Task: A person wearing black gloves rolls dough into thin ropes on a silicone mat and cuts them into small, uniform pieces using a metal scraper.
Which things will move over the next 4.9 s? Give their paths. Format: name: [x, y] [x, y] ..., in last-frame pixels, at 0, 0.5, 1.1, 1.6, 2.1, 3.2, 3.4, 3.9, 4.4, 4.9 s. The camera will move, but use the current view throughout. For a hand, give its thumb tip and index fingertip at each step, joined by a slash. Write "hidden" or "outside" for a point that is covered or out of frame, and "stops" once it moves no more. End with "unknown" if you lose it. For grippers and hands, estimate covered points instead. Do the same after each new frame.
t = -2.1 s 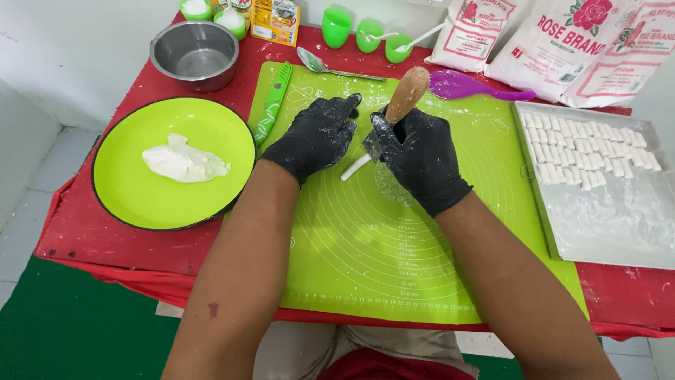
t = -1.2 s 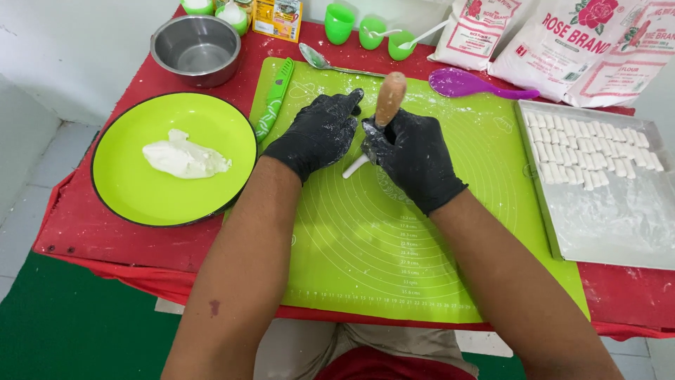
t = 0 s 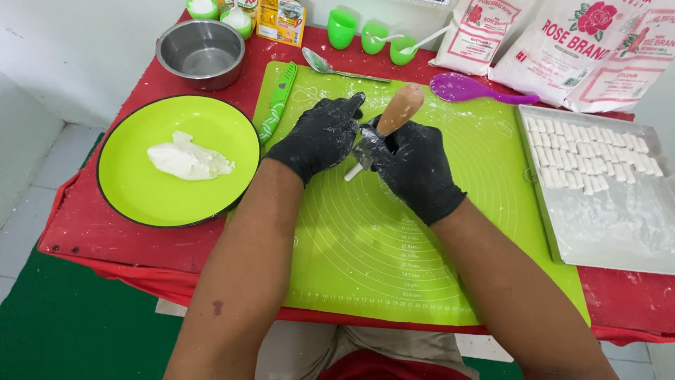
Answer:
metal scraper with wooden handle: [383, 129] [376, 134] [371, 140] [369, 142] [400, 121] [369, 141] [357, 138] [397, 138] [443, 99] [442, 109]
tiny white dough scrap: [348, 177] [348, 177] [348, 177] [348, 177] [348, 177] [348, 177] [346, 177] [354, 193] stops
right hand: [369, 128]/[372, 136] [365, 132]/[369, 144] [355, 141]/[360, 150] [353, 145]/[357, 149] [378, 120]/[384, 128] [356, 143]/[360, 146] [346, 146]/[350, 152] [380, 147]/[377, 147] [424, 101]/[429, 111] [418, 110]/[422, 122]

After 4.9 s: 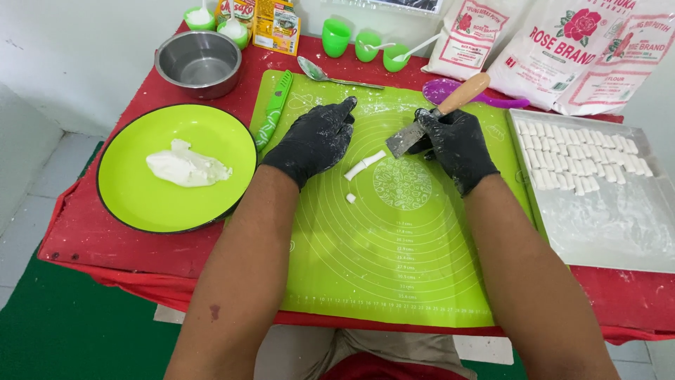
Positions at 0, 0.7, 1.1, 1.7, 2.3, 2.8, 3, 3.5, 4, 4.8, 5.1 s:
metal scraper with wooden handle: [436, 114] [437, 111] [408, 118] [390, 129] [380, 130] [378, 127] [387, 123] [380, 126] [395, 116] [392, 120] [401, 115]
left hand: [347, 127]/[355, 102] [347, 128]/[355, 103] [346, 128]/[355, 103] [346, 129]/[354, 103] [346, 129]/[354, 103] [345, 128]/[354, 103] [346, 127]/[354, 103] [346, 128]/[354, 103] [349, 120]/[355, 97] [358, 113]/[358, 135] [354, 118]/[355, 137]
right hand: [412, 115]/[416, 127] [413, 112]/[417, 124] [392, 119]/[395, 121] [380, 129]/[381, 135] [371, 132]/[374, 140] [368, 126]/[372, 135] [374, 126]/[379, 136] [370, 126]/[373, 136] [377, 120]/[376, 129] [381, 122]/[378, 125] [385, 114]/[385, 114]

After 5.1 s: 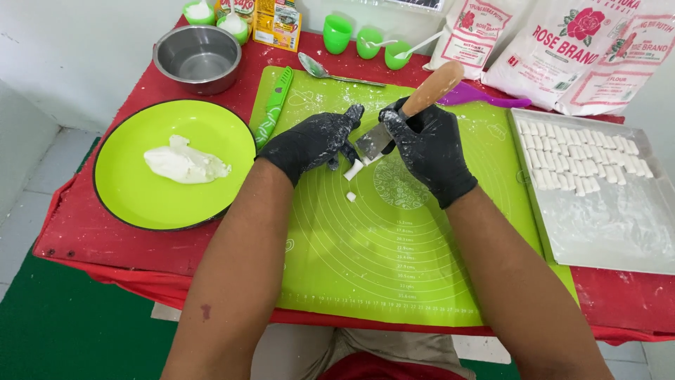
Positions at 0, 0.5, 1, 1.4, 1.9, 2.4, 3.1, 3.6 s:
metal scraper with wooden handle: [404, 113] [399, 116] [394, 122] [392, 126] [389, 132] [429, 107] outside outside
short white dough stick: [353, 170] [353, 170] [353, 170] [353, 172] [348, 175] [388, 130] [668, 140] [666, 159]
left hand: [357, 116]/[357, 135] [357, 112]/[361, 134] [357, 100]/[358, 122] [356, 94]/[359, 118] [354, 85]/[359, 114] [353, 81]/[367, 86] [364, 112]/[377, 91] [364, 111]/[376, 92]
right hand: [388, 112]/[388, 112] [384, 118]/[385, 128] [376, 123]/[375, 140] [374, 131]/[373, 144] [366, 136]/[369, 151] [422, 104]/[419, 114] outside outside

